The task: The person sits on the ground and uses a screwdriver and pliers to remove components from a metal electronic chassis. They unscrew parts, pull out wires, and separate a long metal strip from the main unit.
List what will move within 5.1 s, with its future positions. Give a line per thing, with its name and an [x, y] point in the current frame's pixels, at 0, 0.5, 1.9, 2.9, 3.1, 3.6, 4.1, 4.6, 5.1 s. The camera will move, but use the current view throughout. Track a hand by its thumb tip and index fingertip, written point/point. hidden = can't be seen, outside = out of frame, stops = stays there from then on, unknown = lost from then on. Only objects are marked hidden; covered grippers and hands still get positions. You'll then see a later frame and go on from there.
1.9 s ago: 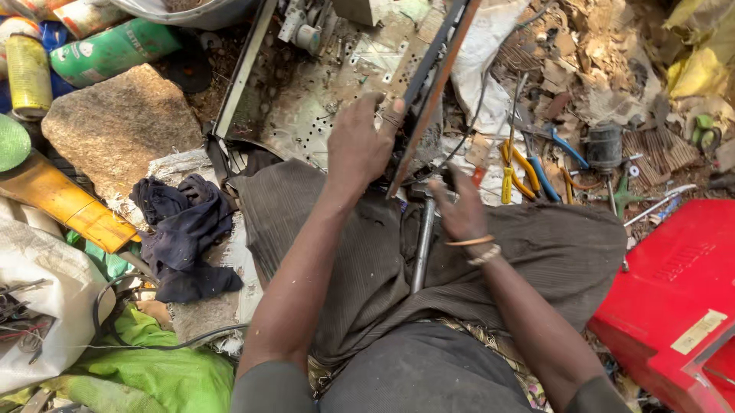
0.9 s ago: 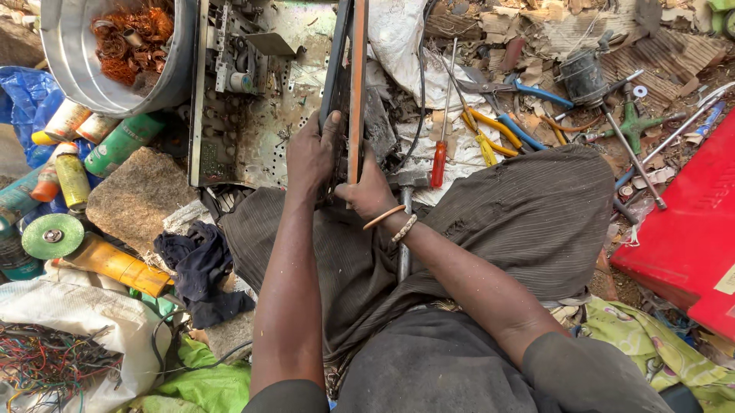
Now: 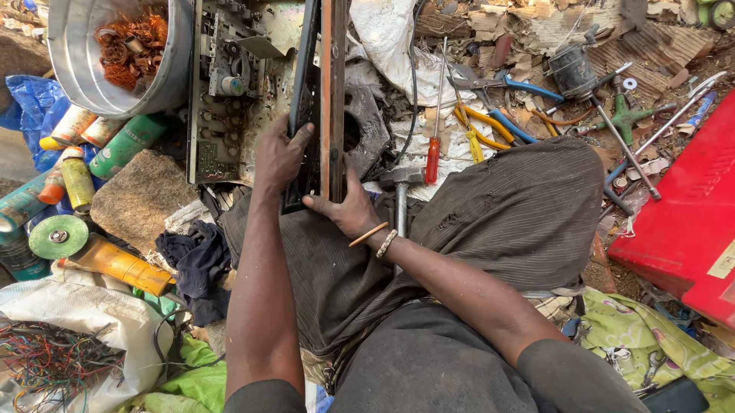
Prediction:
perforated metal electronics chassis: [255, 86] [255, 83] [234, 127] [320, 95] [297, 68] [305, 80] [300, 96] [288, 115] [276, 122]
long copper-brown and black metal strip: [332, 92] [334, 90] [303, 96] [386, 131] [360, 116] [372, 140] [327, 172] [309, 179] [275, 179]
left hand: [310, 125]/[299, 116] [305, 132]/[297, 125] [344, 149]/[333, 139] [250, 88]/[250, 68] [225, 53]/[220, 29] [263, 280]/[252, 284] [224, 304]/[209, 306] [293, 171]/[316, 166] [277, 171]/[267, 166]
right hand: [304, 200]/[337, 147] [320, 208]/[346, 154] [361, 115]/[397, 96] [419, 85]/[460, 62] [412, 99]/[457, 65] [432, 75]/[447, 47] [379, 128]/[419, 114] [358, 150]/[384, 142] [376, 135]/[376, 142]

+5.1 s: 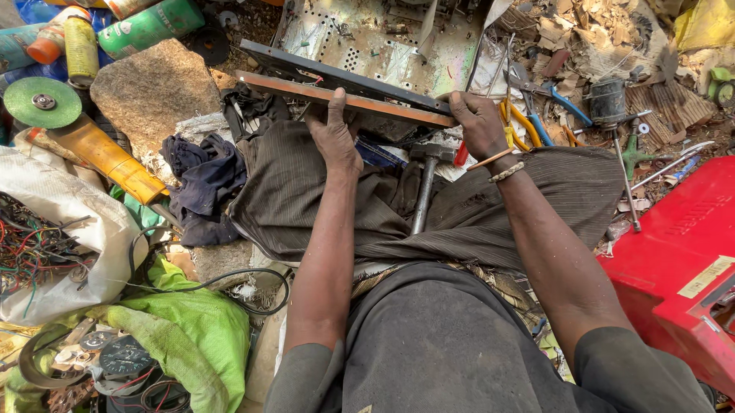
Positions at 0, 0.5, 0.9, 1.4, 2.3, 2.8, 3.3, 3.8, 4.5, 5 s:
perforated metal electronics chassis: [379, 40] [375, 50] [363, 51] [372, 44] [355, 27] [363, 26] [364, 33] [360, 57] stops
long copper-brown and black metal strip: [347, 101] [331, 113] [315, 115] [316, 77] [316, 105] [329, 102] [329, 93] [308, 101] stops
steel hammer with metal handle: [426, 186] [426, 186] [426, 186] [426, 186] [426, 186] [426, 186] [426, 186] [426, 186] [422, 190] [444, 192]
dark steel chisel: hidden hidden hidden hidden [221, 66] [223, 65] [181, 54] [337, 100] [374, 133] [351, 118]
left hand: [339, 96]/[316, 91] [313, 98]/[318, 96] [331, 94]/[315, 94] [327, 66]/[317, 67] [244, 87]/[243, 74] [239, 73]/[225, 66] [207, 65]/[184, 54] [366, 103]/[367, 85] [406, 138]/[410, 118] [395, 137]/[402, 125]
right hand: [452, 93]/[438, 103] [418, 131]/[409, 125] [445, 136]/[445, 130] [423, 131]/[424, 127] [367, 140]/[370, 94] [386, 123]/[392, 95] [406, 120]/[429, 88] [462, 155]/[465, 147] [416, 185]/[439, 174] [438, 180]/[442, 176]

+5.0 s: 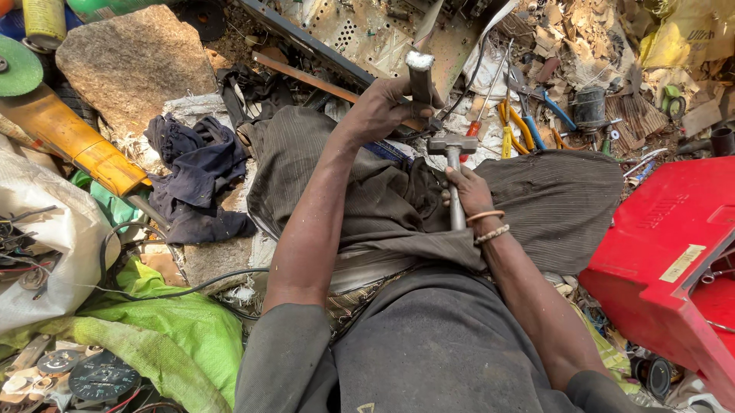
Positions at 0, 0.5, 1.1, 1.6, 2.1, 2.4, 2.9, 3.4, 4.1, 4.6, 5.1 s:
long copper-brown and black metal strip: [327, 86] [327, 86] [327, 86] [327, 86] [327, 86] [327, 86] [327, 86] [327, 86] [327, 86] [327, 86] [353, 118]
steel hammer with metal handle: [455, 181] [599, 138] [586, 123] [573, 124] [501, 130] [503, 138] [498, 128] [481, 108] [568, 124] [432, 163] [487, 153]
dark steel chisel: [420, 83] [433, 95] [449, 97] [448, 98] [439, 98] [452, 98] [451, 99] [443, 89] [424, 88] [188, 57] [196, 68]
left hand: [434, 115]/[441, 104] [443, 110]/[449, 99] [445, 116]/[455, 106] [442, 111]/[455, 100] [450, 119]/[439, 101] [451, 113]/[442, 109] [444, 111]/[436, 112] [442, 114]/[435, 110] [448, 95]/[431, 105] [198, 34]/[207, 49] [231, 78]/[203, 74]
right hand: [448, 170]/[448, 167] [567, 153]/[629, 127] [554, 152]/[579, 114] [559, 150]/[585, 103] [495, 149]/[514, 95] [490, 148]/[511, 102] [508, 148]/[525, 133] [474, 131]/[492, 114] [528, 153]/[543, 154] [428, 171]/[437, 155] [412, 150]/[412, 142]

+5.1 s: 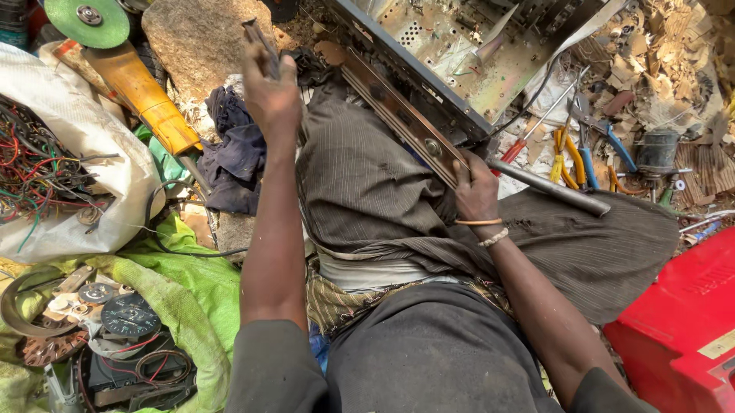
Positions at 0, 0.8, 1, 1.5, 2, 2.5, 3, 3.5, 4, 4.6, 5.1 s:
long copper-brown and black metal strip: [404, 120] [498, 156] [515, 156] [500, 138] [494, 131] [509, 131] [527, 133] [531, 135] [555, 145] [729, 215] [729, 269]
dark steel chisel: [262, 48] [304, 73] stops
left hand: [293, 63]/[267, 54] [417, 91]/[410, 64] [429, 87]/[420, 61] [418, 91]/[450, 79] [417, 79]/[470, 74] [437, 80]/[486, 74] [494, 97]/[496, 84] [503, 97]/[503, 78] [520, 104]/[532, 88] [552, 141]/[548, 143] [543, 164]/[545, 163]
right hand: [458, 162]/[460, 154] [511, 204]/[468, 217] [531, 204]/[473, 211] [481, 230]/[490, 194] [471, 227]/[459, 208] [471, 221]/[461, 207] [483, 211]/[467, 213] [492, 219]/[473, 206] [502, 229]/[499, 202] [595, 284]/[602, 259] [589, 299]/[602, 289]

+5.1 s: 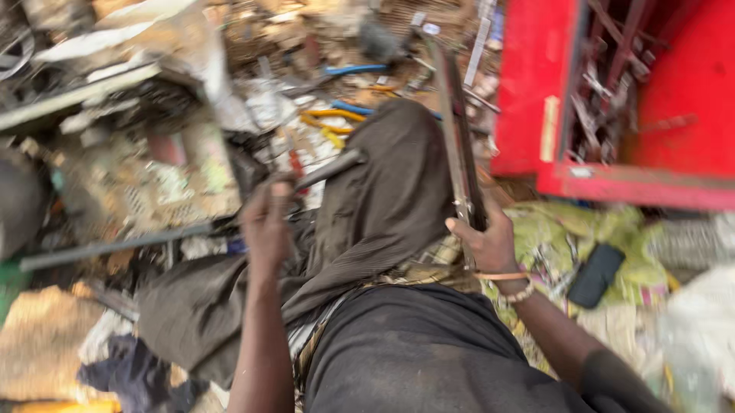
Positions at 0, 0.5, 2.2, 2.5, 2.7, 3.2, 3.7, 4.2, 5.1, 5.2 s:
perforated metal electronics chassis: [126, 172] [126, 172] [126, 172] [126, 172] [126, 172] [139, 146] [155, 143] [168, 150] [189, 158] [193, 155]
long copper-brown and black metal strip: [457, 143] [178, 228] hidden hidden hidden outside stops
left hand: [289, 189]/[299, 180] [238, 237]/[248, 217] unknown
right hand: [449, 223]/[463, 199] [296, 291]/[268, 237] [293, 259]/[293, 246] [286, 259]/[285, 247] [272, 271]/[270, 258] [274, 284]/[271, 270] [237, 65]/[215, 13] [266, 104]/[278, 87] [305, 83]/[310, 86] [302, 80]/[304, 87]

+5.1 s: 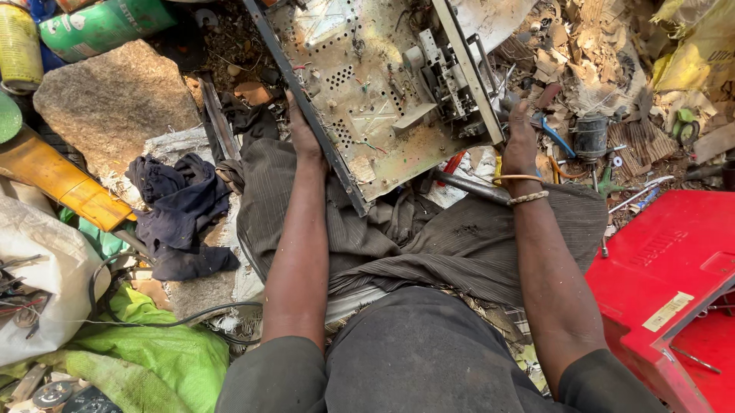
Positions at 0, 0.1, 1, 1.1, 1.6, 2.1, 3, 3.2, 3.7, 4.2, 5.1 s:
perforated metal electronics chassis: [373, 80] [377, 78] [401, 67] [401, 68] [393, 63] [393, 67] outside hidden hidden hidden hidden
left hand: [283, 91]/[317, 85] [290, 95]/[317, 87] [332, 88]/[311, 66] [329, 86]/[311, 66] [328, 86]/[313, 67] [327, 88]/[318, 64] unknown
right hand: [519, 105]/[502, 102] [512, 96]/[495, 97] [520, 93]/[505, 87] [517, 92]/[502, 87] [520, 42]/[492, 56] [499, 57]/[477, 72] outside outside [394, 222]/[387, 206] [494, 199]/[502, 183] [469, 204]/[476, 186]

